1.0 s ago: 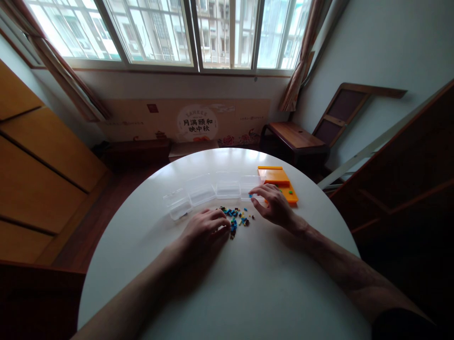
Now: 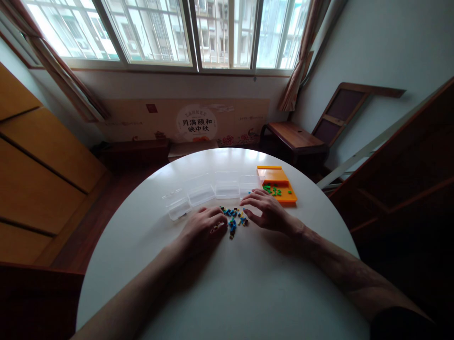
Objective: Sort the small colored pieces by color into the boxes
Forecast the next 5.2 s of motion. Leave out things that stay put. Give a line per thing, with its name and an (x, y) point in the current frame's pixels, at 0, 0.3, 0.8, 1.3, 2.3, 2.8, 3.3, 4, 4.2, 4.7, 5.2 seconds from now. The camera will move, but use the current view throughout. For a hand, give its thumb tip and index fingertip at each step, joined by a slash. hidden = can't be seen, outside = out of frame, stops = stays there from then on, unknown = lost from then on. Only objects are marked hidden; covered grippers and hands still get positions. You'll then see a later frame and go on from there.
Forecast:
small blue piece: hidden hidden (233, 217) (235, 219) (250, 197) hidden hidden hidden hidden hidden hidden
small blue piece: hidden hidden hidden hidden hidden hidden (231, 218) (235, 220) (241, 209) (253, 194) hidden
left hand: (224, 223)/(226, 224) (225, 224)/(228, 227) (234, 218)/(232, 217) (235, 219)/(234, 219) (230, 223)/(231, 223) (231, 224)/(233, 224) (229, 220)/(229, 220) (233, 221)/(234, 220) (233, 223)/(234, 221) (246, 246)/(258, 241) (249, 255)/(259, 252)
right hand: (245, 211)/(241, 209) (245, 212)/(240, 208) (235, 225)/(233, 217) (236, 224)/(234, 222) (251, 198)/(250, 197) (246, 206)/(244, 206) (241, 219)/(235, 215) (238, 222)/(236, 221) (243, 210)/(243, 211) (254, 194)/(253, 195) (254, 195)/(253, 198)

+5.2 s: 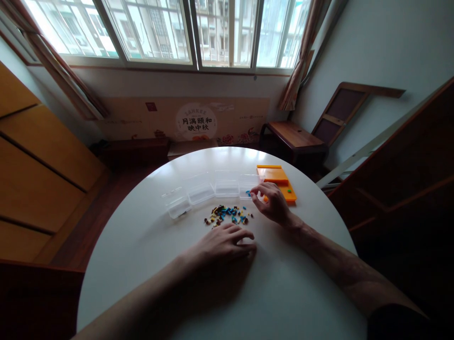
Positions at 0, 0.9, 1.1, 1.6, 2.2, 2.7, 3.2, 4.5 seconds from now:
left hand: (248, 253)/(258, 250) (224, 216)/(227, 217) (224, 216)/(228, 219) (227, 220)/(229, 222) (232, 228)/(232, 228) (230, 223)/(231, 223) (226, 216)/(227, 215) (228, 220)/(230, 222)
right hand: (253, 194)/(252, 197) (247, 207)/(246, 207) (246, 208)/(246, 207) (247, 206)/(247, 205) (247, 205)/(246, 206) (247, 201)/(247, 202) (249, 198)/(246, 197) (256, 191)/(254, 190)

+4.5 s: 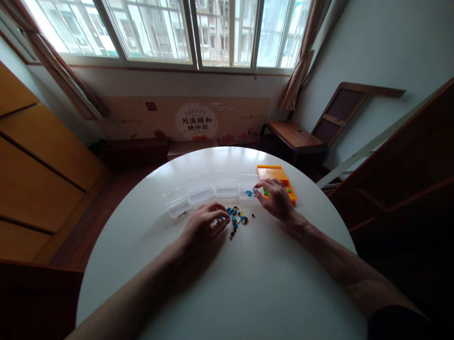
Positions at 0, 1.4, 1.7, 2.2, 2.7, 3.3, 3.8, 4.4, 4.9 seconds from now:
small blue piece: hidden (242, 213) (245, 201) (249, 196) hidden hidden hidden hidden hidden
right hand: (256, 191)/(255, 190) (244, 215)/(246, 215) (248, 203)/(246, 205) (253, 199)/(248, 199) (243, 225)/(241, 224) (239, 225)/(239, 226) (239, 226)/(238, 225) (254, 192)/(251, 191) (237, 223)/(235, 219)

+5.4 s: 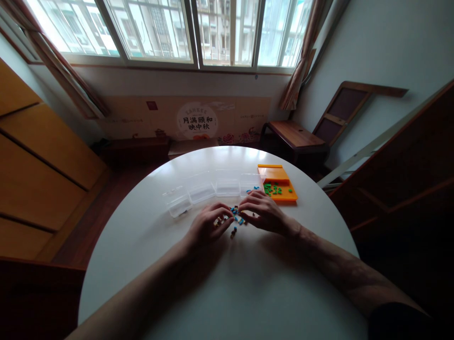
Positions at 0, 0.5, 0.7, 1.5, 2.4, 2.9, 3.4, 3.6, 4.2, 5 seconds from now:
small blue piece: (238, 212) (253, 192) hidden hidden hidden hidden hidden hidden hidden hidden
small blue piece: hidden hidden hidden (234, 217) (249, 194) hidden hidden hidden hidden hidden
small blue piece: hidden hidden hidden hidden hidden (232, 212) (238, 211) (247, 195) hidden hidden
left hand: (233, 219)/(234, 221) (233, 227)/(237, 229) (233, 227)/(237, 229) (234, 219)/(234, 221) (234, 221)/(237, 221) (232, 214)/(232, 216) (231, 214)/(233, 216) (229, 216)/(230, 216) (229, 218)/(232, 220) (219, 217)/(219, 215)
right hand: (240, 214)/(239, 214) (255, 192)/(253, 193) (254, 194)/(252, 194) (237, 221)/(235, 221) (250, 195)/(249, 195) (238, 219)/(234, 212) (239, 215)/(238, 214) (249, 197)/(249, 197) (244, 216)/(243, 217) (240, 217)/(239, 219)

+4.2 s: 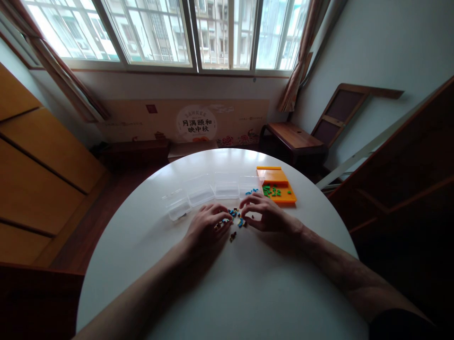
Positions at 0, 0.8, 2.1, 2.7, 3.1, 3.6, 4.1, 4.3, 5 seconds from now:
small blue piece: hidden hidden hidden (234, 220) (236, 220) (257, 188) hidden hidden hidden
left hand: (230, 221)/(232, 222) (219, 220)/(220, 218) (223, 222)/(223, 222) (232, 221)/(233, 220) (235, 222)/(236, 222) (223, 217)/(223, 216) (223, 219)/(225, 220) stops
right hand: (245, 218)/(243, 219) (241, 219)/(240, 221) (251, 200)/(248, 200) (238, 225)/(235, 221) (239, 225)/(236, 225) (258, 188)/(258, 189) (245, 223)/(243, 224) (244, 223)/(242, 225) (248, 201)/(247, 204)

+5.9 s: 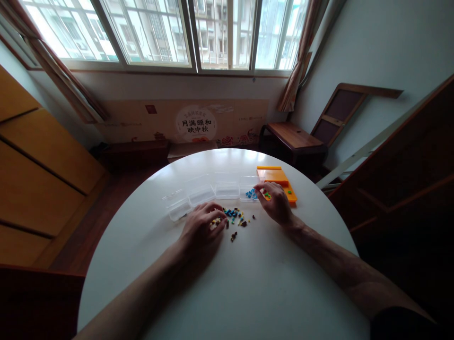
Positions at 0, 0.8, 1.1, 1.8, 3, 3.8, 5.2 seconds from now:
left hand: (224, 220)/(225, 221) (224, 219)/(225, 221) (224, 220)/(225, 222) (224, 220)/(229, 213) (224, 217)/(228, 218) (223, 217)/(225, 219) (235, 220)/(235, 220)
right hand: (257, 191)/(255, 191) (243, 216)/(242, 217) (255, 191)/(254, 191) (241, 215)/(239, 215) (241, 221)/(239, 222) (250, 197)/(249, 199) (239, 220)/(236, 220)

